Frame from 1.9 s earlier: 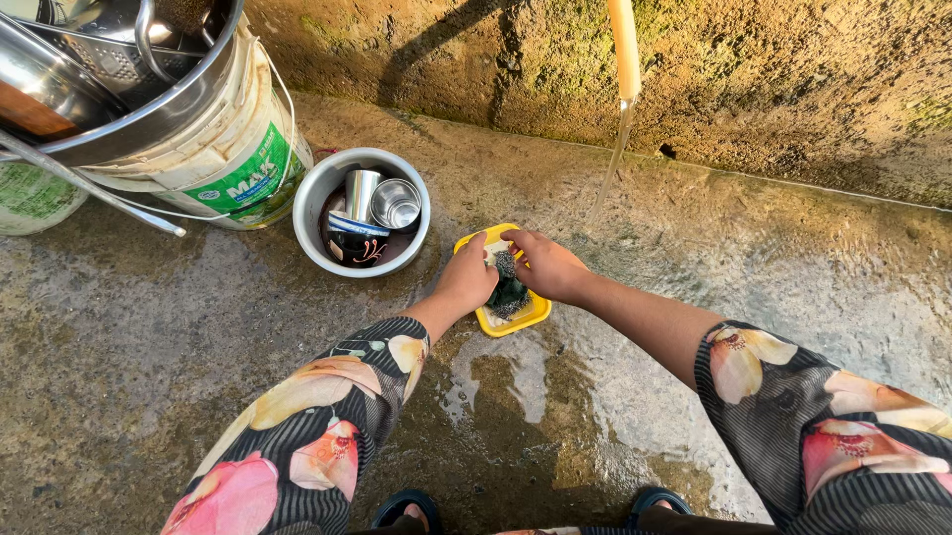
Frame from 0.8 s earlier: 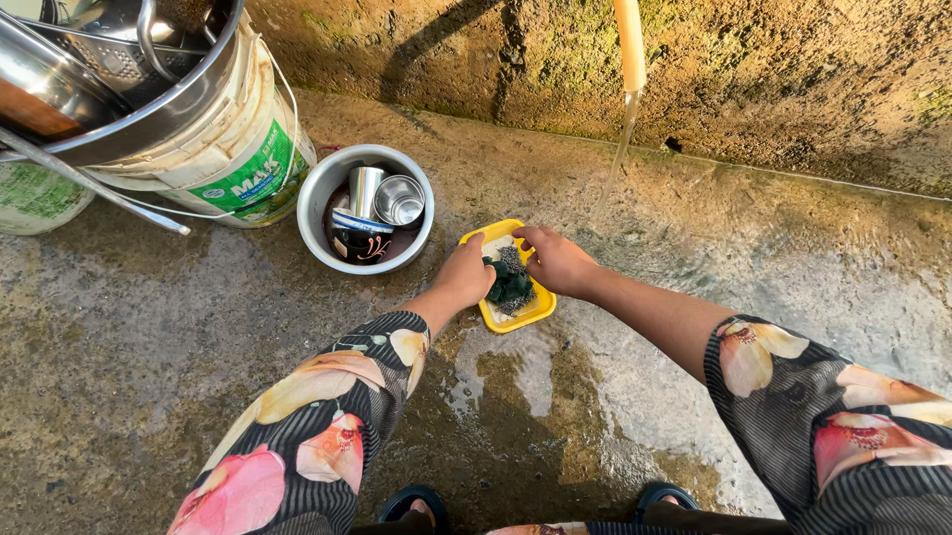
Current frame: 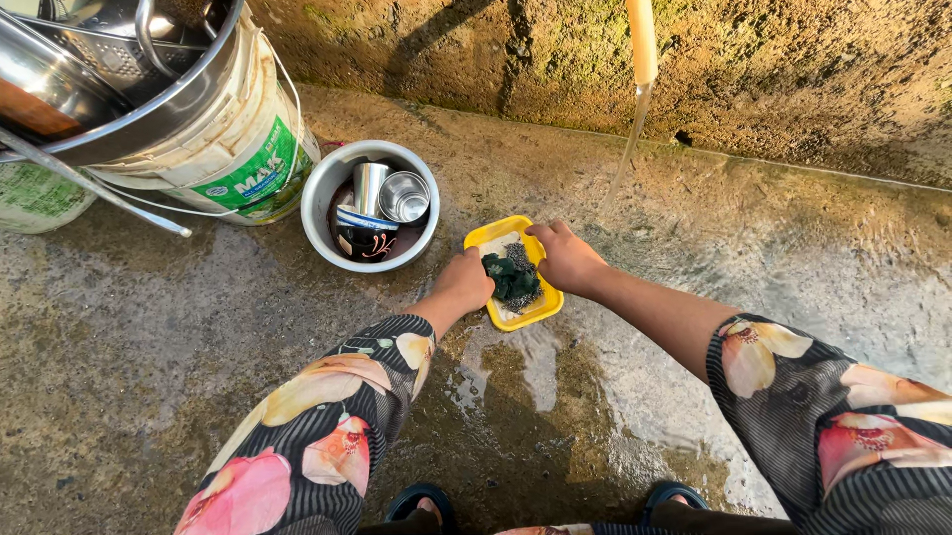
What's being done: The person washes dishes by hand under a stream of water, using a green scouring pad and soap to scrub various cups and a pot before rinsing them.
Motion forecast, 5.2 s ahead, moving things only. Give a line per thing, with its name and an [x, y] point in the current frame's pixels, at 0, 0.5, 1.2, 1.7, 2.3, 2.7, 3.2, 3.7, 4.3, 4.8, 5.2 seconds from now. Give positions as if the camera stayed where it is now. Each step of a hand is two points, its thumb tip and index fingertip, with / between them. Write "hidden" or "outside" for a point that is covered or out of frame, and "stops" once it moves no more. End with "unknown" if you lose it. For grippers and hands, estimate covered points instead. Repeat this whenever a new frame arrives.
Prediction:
yellow plastic soap tray: [513, 273] [510, 265] [604, 242] [611, 237] [538, 280] [507, 284] stops
green scouring pad: [509, 276] [507, 268] [590, 244] [593, 238] [529, 280] [508, 296] [510, 295] [513, 298] [508, 290] [494, 276] [502, 267]
steel wool scrubber: [519, 259] [519, 259] [610, 261] [615, 255] [545, 275] [515, 278] [515, 276] [540, 263] [426, 282] [413, 297] [403, 308]
left hand: [485, 281]/[472, 258] [490, 274]/[472, 247] [535, 247]/[523, 213] [539, 256]/[530, 222] [501, 271]/[500, 242] [481, 297]/[490, 274] [478, 329]/[500, 308] [477, 309]/[498, 282] [416, 293]/[421, 278] [386, 314]/[392, 300] [467, 295]/[469, 283]
right hand: [549, 262]/[530, 229] [544, 273]/[555, 236] [633, 256]/[642, 254] [636, 252]/[641, 250] [570, 283]/[570, 269] [532, 297]/[532, 274] [536, 294]/[535, 287] [558, 248]/[556, 241] [499, 257]/[494, 247] [528, 306]/[485, 285] [511, 265]/[525, 245]

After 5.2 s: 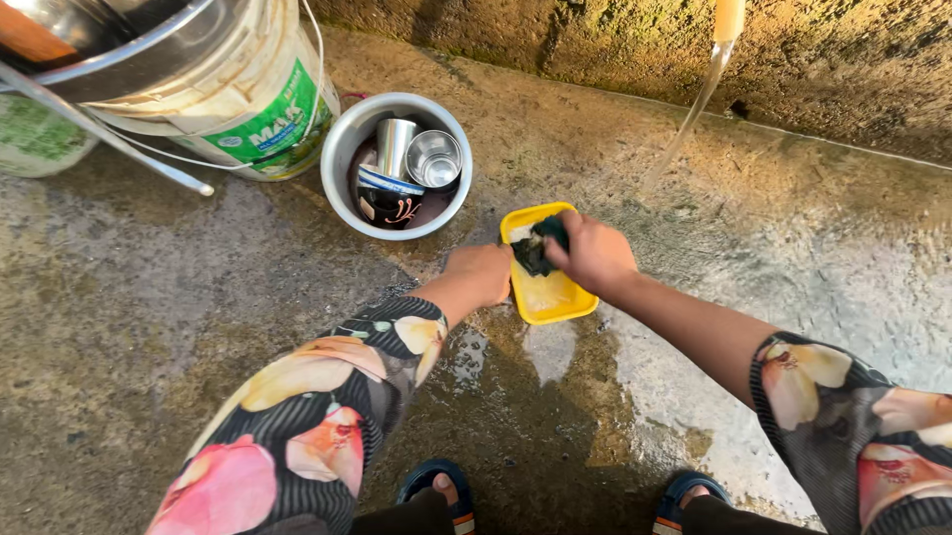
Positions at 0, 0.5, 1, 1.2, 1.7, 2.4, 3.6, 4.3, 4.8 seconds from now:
yellow plastic soap tray: [549, 263] [552, 263] [552, 263] [552, 263] [552, 263] [563, 267] [592, 315] stops
green scouring pad: [538, 245] [525, 248] [593, 297] stops
steel wool scrubber: [432, 284] [418, 298] stops
aluminium pot: [397, 166] [392, 158] [413, 156] [466, 137] [665, 166] [664, 175] [673, 177] [673, 177] [676, 170]
short steel tumbler: [433, 159] [433, 159] [448, 154] [500, 134] [706, 164] [703, 169] [764, 136] [833, 195] [860, 190]
tall steel tumbler: [394, 147] [394, 147] [411, 139] [468, 119] [667, 145] [649, 151] [664, 146] [675, 166] [683, 129]
black and white ceramic cup: [390, 198] [390, 198] [400, 182] [447, 155] [640, 188] [634, 199] [665, 198] [652, 225] [656, 191]
left hand: [498, 273]/[500, 260] [446, 232]/[453, 220] [427, 229]/[435, 217] [472, 208]/[480, 195] [602, 279]/[618, 264] [522, 278]/[526, 224] [662, 215]/[671, 181] [638, 235]/[659, 209] [637, 216]/[662, 182]
right hand: [549, 244]/[565, 222] [541, 261]/[517, 241] [470, 187]/[480, 193] [512, 170]/[517, 179] [715, 193]/[719, 202] [732, 197]/[758, 176] [723, 169]/[724, 117] [779, 220]/[788, 183] [751, 147]/[748, 122]

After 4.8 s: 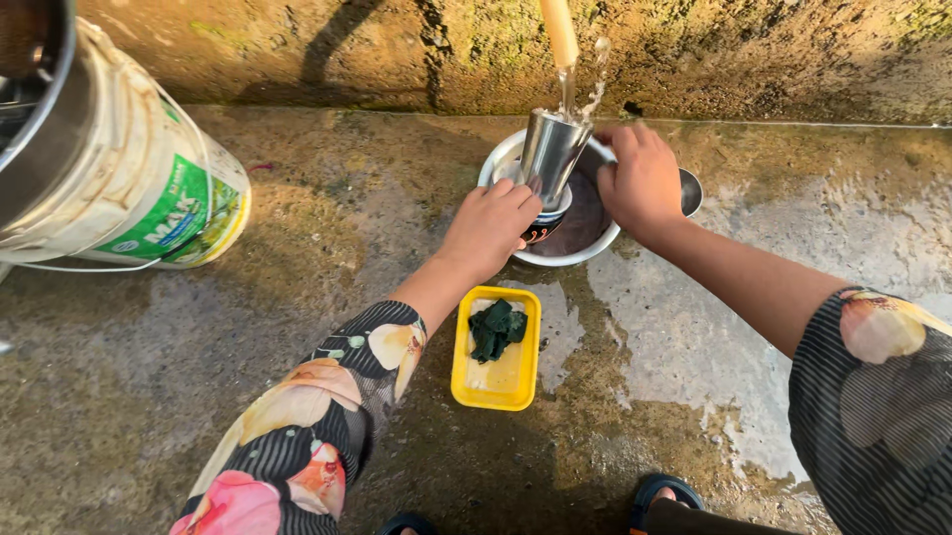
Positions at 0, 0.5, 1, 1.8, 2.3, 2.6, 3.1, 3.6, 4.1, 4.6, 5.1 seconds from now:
aluminium pot: [553, 195] [564, 191] [557, 169] [632, 120] [570, 172] [559, 189] [560, 186] [559, 189] [558, 188] [557, 176] [576, 190]
tall steel tumbler: [552, 155] [438, 126] [413, 186] [438, 191] [426, 191] [431, 195] [448, 199] [458, 236] [468, 260] [470, 262] [469, 245]
black and white ceramic cup: [543, 217] [454, 175] [431, 226] [445, 233] [436, 232] [440, 237] [444, 239] [440, 260] [437, 265] [436, 262] [440, 252]
left hand: [520, 248]/[532, 213] [471, 222]/[464, 189] [449, 262]/[439, 228] [458, 270]/[457, 238] [449, 270]/[446, 239] [452, 274]/[450, 245] [450, 277]/[455, 253] [445, 301]/[452, 278] [446, 293]/[439, 283] [457, 292]/[445, 238] [461, 281]/[403, 242]
right hand: [611, 165]/[603, 141] [528, 264]/[545, 239] [571, 191]/[575, 181] [708, 122]/[705, 129] [562, 220]/[566, 198] [562, 255]/[559, 246] [563, 263]/[558, 250] [572, 267]/[566, 248] [573, 262]/[564, 247] [576, 218]/[566, 211] [631, 164]/[619, 160]

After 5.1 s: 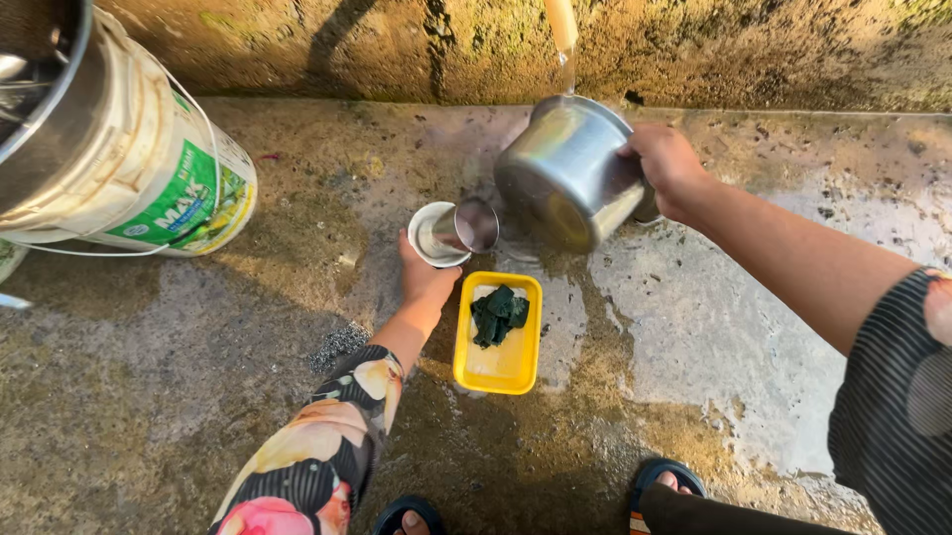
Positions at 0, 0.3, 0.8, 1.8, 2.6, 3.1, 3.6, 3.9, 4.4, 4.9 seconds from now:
yellow plastic soap tray: [498, 333] [498, 333] [496, 327] [494, 326] [494, 326] [497, 326] [506, 329] [502, 325] [495, 326] [481, 324]
steel wool scrubber: [339, 346] [339, 346] [339, 346] [339, 346] [505, 307] [478, 293] [502, 289] [488, 302] [484, 297] [649, 231]
aluminium pot: [573, 174] [598, 211] [603, 246] [606, 252] [610, 249] stops
left hand: [461, 266]/[404, 228] [458, 268]/[425, 232] [464, 327]/[456, 302] [403, 347]/[401, 310] [519, 303]/[499, 285] [464, 330]/[447, 306] [468, 328]/[468, 303] [468, 328]/[465, 305] [459, 321]/[460, 303] [569, 285]/[534, 246]
right hand: [626, 146]/[615, 143] [645, 171]/[641, 178] [583, 294]/[586, 279] [604, 335]/[597, 310] [524, 343]/[501, 289] [506, 322]/[487, 305] [514, 320]/[490, 302] [499, 310]/[488, 299] [493, 308]/[474, 295] [658, 233]/[648, 211]

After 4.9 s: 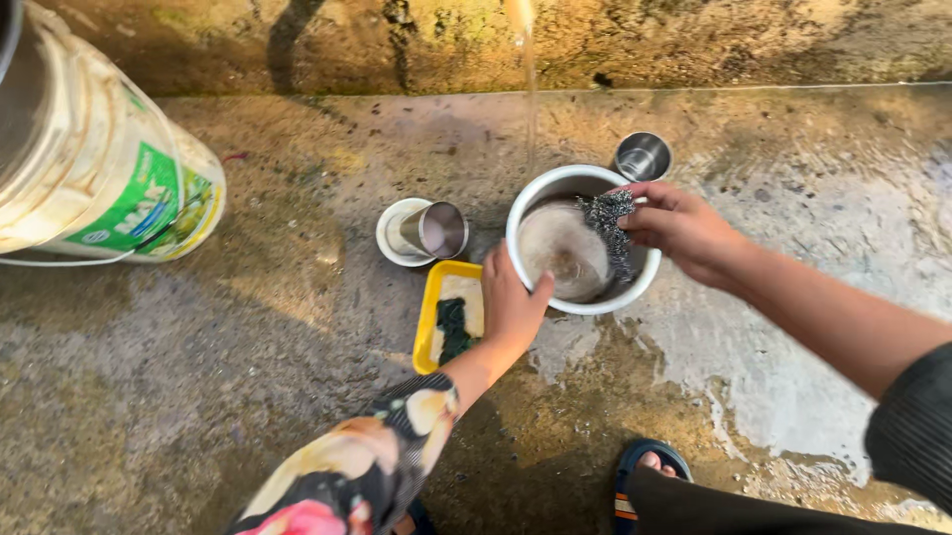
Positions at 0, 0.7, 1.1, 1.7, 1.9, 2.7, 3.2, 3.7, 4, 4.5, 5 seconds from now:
steel wool scrubber: [608, 220] hidden hidden hidden hidden hidden hidden hidden hidden hidden [561, 309]
aluminium pot: [583, 239] [614, 205] [616, 211] [614, 215] [613, 210] [617, 219] [610, 224] [617, 217] [613, 224] [609, 220] [605, 230]
left hand: [542, 276]/[505, 239] [588, 212]/[618, 169] [582, 206]/[612, 171] [580, 203]/[609, 163] [578, 203]/[606, 165] [600, 209]/[630, 176] [584, 210]/[611, 181] [581, 208]/[607, 175] [586, 203]/[607, 177] [584, 205]/[603, 177] [570, 206]/[590, 176]
right hand: [626, 219]/[615, 197] [556, 286]/[545, 265] [588, 289]/[587, 257] [587, 291]/[582, 266] [553, 313]/[544, 272] [634, 282]/[599, 257] [565, 304]/[546, 296] [559, 306]/[552, 292] [613, 277]/[598, 262] [566, 302]/[553, 283] [555, 317]/[541, 274]

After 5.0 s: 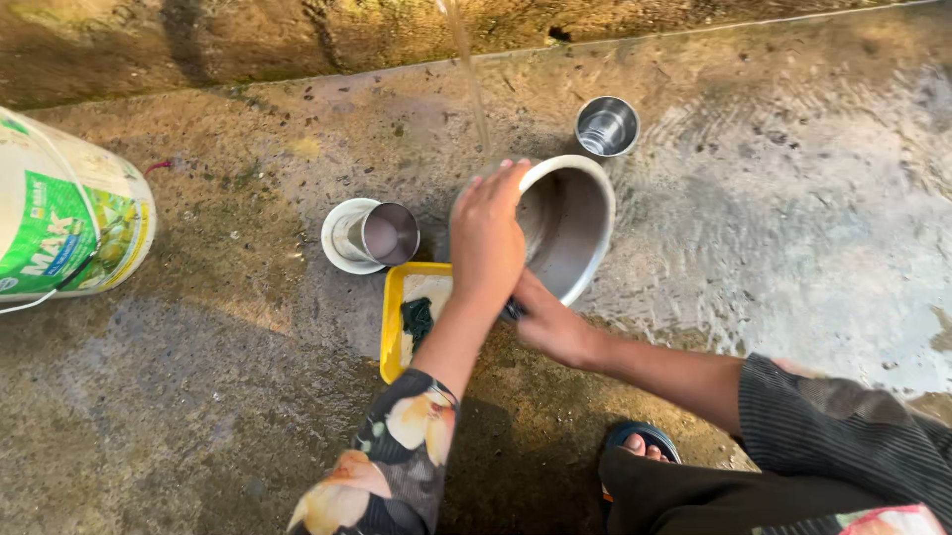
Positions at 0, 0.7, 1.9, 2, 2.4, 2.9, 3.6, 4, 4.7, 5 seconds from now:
left hand: [505, 201]/[522, 164] [542, 219]/[571, 174] [511, 207]/[538, 160] [511, 202]/[537, 158] [513, 204]/[544, 161] [512, 207]/[542, 161] [505, 226]/[542, 167] [511, 221]/[542, 169] [512, 221]/[544, 172] [501, 224]/[527, 171]
right hand: [507, 319]/[489, 271] [570, 280]/[550, 264] [503, 304]/[492, 286] [557, 311]/[524, 293] [539, 317]/[525, 303] [516, 310]/[503, 292] [528, 318]/[512, 299] [519, 304]/[511, 287] [565, 258]/[553, 245] [511, 315]/[495, 297]

